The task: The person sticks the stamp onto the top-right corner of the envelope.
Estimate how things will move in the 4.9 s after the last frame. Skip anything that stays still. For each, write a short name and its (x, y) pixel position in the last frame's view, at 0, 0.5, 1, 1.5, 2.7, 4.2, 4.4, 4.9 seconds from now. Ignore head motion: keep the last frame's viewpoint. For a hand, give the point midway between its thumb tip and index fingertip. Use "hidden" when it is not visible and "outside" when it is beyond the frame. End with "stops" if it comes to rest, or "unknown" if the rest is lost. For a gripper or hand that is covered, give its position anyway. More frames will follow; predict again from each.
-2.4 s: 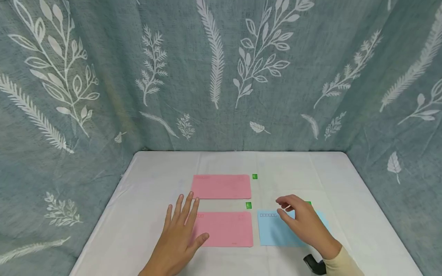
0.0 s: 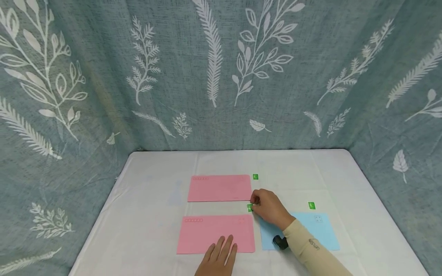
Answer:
small green stamp: (250, 208) (251, 208) (251, 207) (244, 210) (236, 220) stops
left hand: (231, 257) (232, 258) (232, 257) (231, 256) (234, 247) stops
right hand: (243, 203) (244, 201) (243, 201) (237, 204) (229, 212) (227, 217) stops

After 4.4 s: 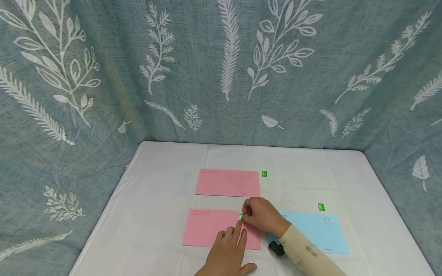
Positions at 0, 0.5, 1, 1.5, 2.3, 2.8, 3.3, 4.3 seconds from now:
left hand: (241, 244) (242, 244) (242, 244) (242, 245) (241, 245) (241, 243) (250, 239) (315, 254)
right hand: (234, 213) (234, 213) (234, 213) (235, 211) (236, 211) (239, 207) (251, 206) (306, 192)

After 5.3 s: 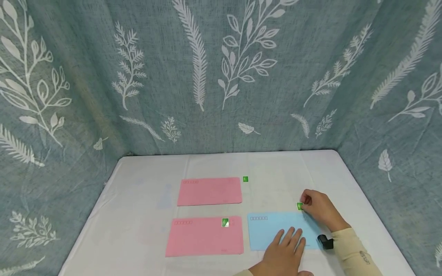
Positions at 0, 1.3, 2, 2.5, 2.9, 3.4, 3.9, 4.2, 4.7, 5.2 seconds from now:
small green stamp: (300, 206) (301, 216) stops
right hand: (291, 202) (290, 208) (289, 211) stops

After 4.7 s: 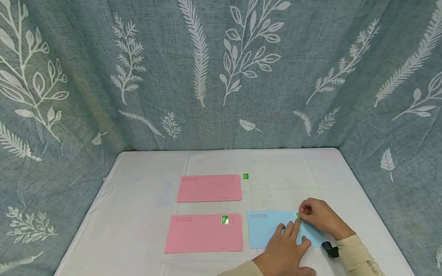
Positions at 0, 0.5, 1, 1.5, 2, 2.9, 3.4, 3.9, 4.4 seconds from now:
left hand: (300, 254) (300, 254) (298, 254) (298, 253) (296, 252) (296, 252) (294, 250) (295, 246) (231, 196)

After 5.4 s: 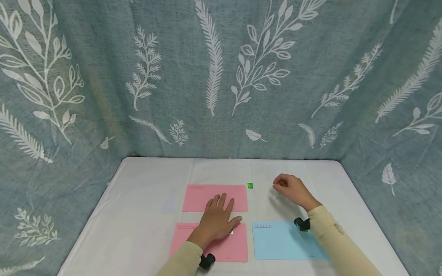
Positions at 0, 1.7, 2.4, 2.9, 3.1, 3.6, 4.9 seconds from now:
small green stamp: (250, 186) (250, 186) (231, 188) stops
right hand: (263, 185) (242, 181) (223, 183) (224, 184) stops

